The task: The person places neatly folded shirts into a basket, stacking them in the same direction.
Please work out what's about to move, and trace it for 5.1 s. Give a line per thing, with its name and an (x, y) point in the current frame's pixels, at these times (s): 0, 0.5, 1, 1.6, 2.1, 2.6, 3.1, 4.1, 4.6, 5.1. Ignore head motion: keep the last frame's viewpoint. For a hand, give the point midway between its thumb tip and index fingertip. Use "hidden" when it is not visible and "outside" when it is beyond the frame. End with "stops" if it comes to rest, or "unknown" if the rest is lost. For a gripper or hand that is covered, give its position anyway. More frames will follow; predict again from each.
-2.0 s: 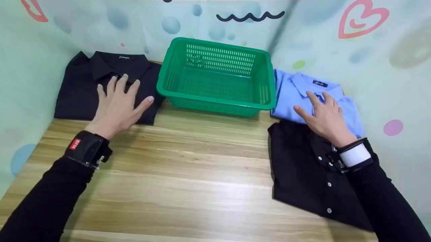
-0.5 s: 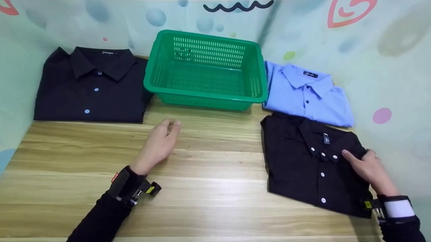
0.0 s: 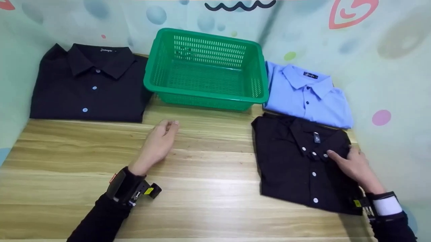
black shirt with white buttons and button-down collar: (306, 165) (287, 162) (288, 162) (288, 162) (270, 162) (260, 163) (235, 163) (235, 157) (236, 152) (232, 142)
left hand: (176, 117) (181, 123) (219, 126) (240, 129) (245, 135) (228, 134) (202, 137) (197, 134) (197, 132) (192, 125)
right hand: (338, 143) (323, 138) (328, 140) (325, 138) (307, 139) (282, 146) (263, 144) (266, 138) (269, 135) (266, 126)

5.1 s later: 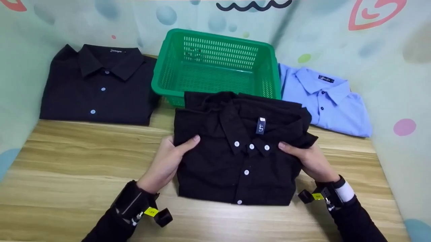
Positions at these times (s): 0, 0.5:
black shirt with white buttons and button-down collar: (241, 150) (232, 126)
left hand: (200, 131) (188, 110)
right hand: (278, 134) (270, 110)

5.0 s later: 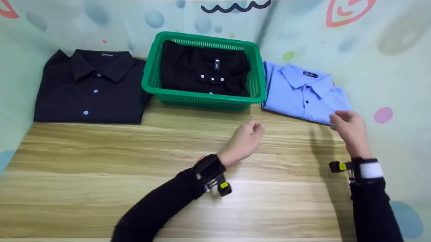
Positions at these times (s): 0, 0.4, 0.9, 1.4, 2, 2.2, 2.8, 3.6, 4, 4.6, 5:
light blue folded shirt: (306, 95) (306, 95) (306, 95) (307, 99) (303, 118) (303, 123) (303, 124) (302, 124) stops
left hand: (261, 117) (264, 109) (267, 99) (268, 102) (257, 126) (256, 125) (261, 103) (275, 107) (270, 112) stops
right hand: (332, 107) (351, 117) (352, 113) (350, 115) (352, 126) (354, 126) (341, 117) (324, 119) (325, 121) (325, 126) (324, 126)

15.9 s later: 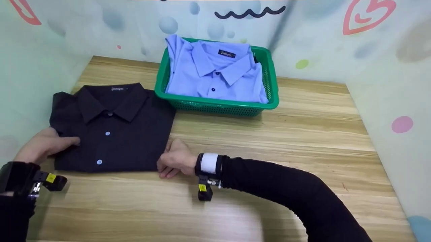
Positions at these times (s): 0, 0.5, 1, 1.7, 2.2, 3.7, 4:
dark folded shirt with blue buttons: (110, 130) (110, 140) (109, 140) (111, 139) (114, 147) (120, 150) (124, 152)
right hand: (160, 161) (153, 170) (164, 129) (153, 118) (149, 129) (159, 136) (164, 137)

